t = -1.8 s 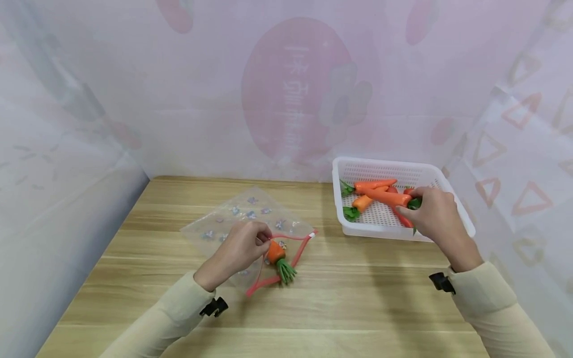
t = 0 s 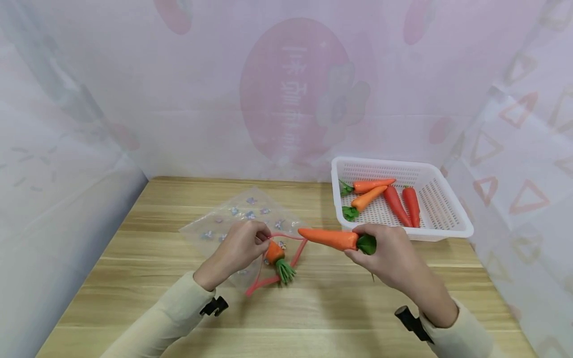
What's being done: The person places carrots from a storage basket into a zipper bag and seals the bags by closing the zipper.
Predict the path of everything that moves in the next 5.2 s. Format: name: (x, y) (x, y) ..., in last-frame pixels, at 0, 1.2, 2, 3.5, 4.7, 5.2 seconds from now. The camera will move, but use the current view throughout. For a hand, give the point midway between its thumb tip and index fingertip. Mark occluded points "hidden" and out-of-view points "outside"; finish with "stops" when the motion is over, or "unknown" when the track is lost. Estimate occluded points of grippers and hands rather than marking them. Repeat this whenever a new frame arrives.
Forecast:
orange carrot with green leaves: (333, 239) (309, 253) (295, 247) (283, 240) stops
right hand: (340, 244) (315, 256) (298, 253) (284, 255) (295, 244) (312, 234)

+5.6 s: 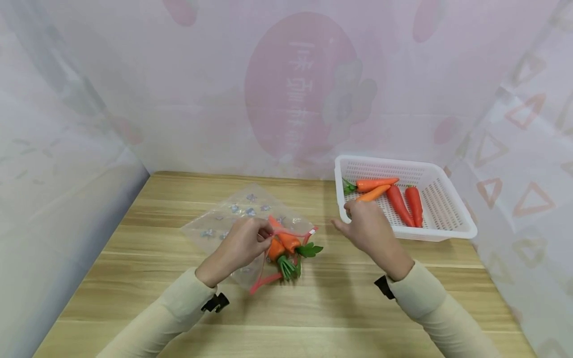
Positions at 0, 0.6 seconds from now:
right hand: (332, 222) (349, 204)

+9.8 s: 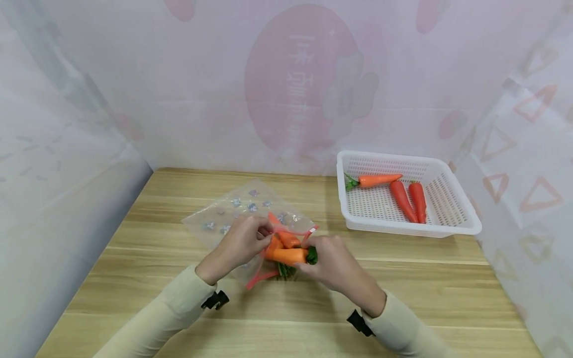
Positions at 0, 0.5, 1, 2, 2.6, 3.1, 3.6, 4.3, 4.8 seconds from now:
light orange carrot with green leaves: (286, 256) (275, 259) (266, 260) (261, 264) stops
right hand: (291, 258) (276, 259) (263, 266) (271, 266) (301, 255) (337, 246) (376, 232) (403, 209) (410, 214)

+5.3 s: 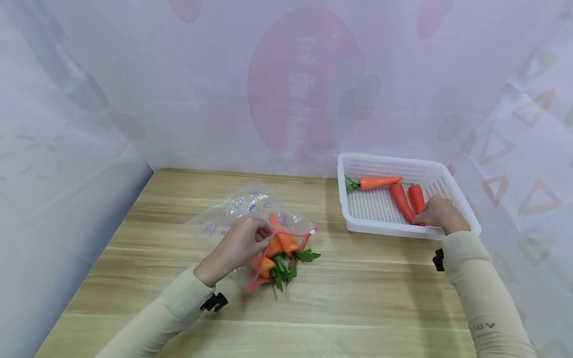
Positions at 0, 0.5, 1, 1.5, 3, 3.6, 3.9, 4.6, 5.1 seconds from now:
red chili pepper: (417, 201) (417, 201) (417, 201) (418, 201) (431, 194) (429, 188) (426, 186) (414, 180) (401, 182)
right hand: (408, 221) (411, 223) (414, 224) (415, 221) (438, 195) (435, 189) (433, 187) (423, 182) (410, 186)

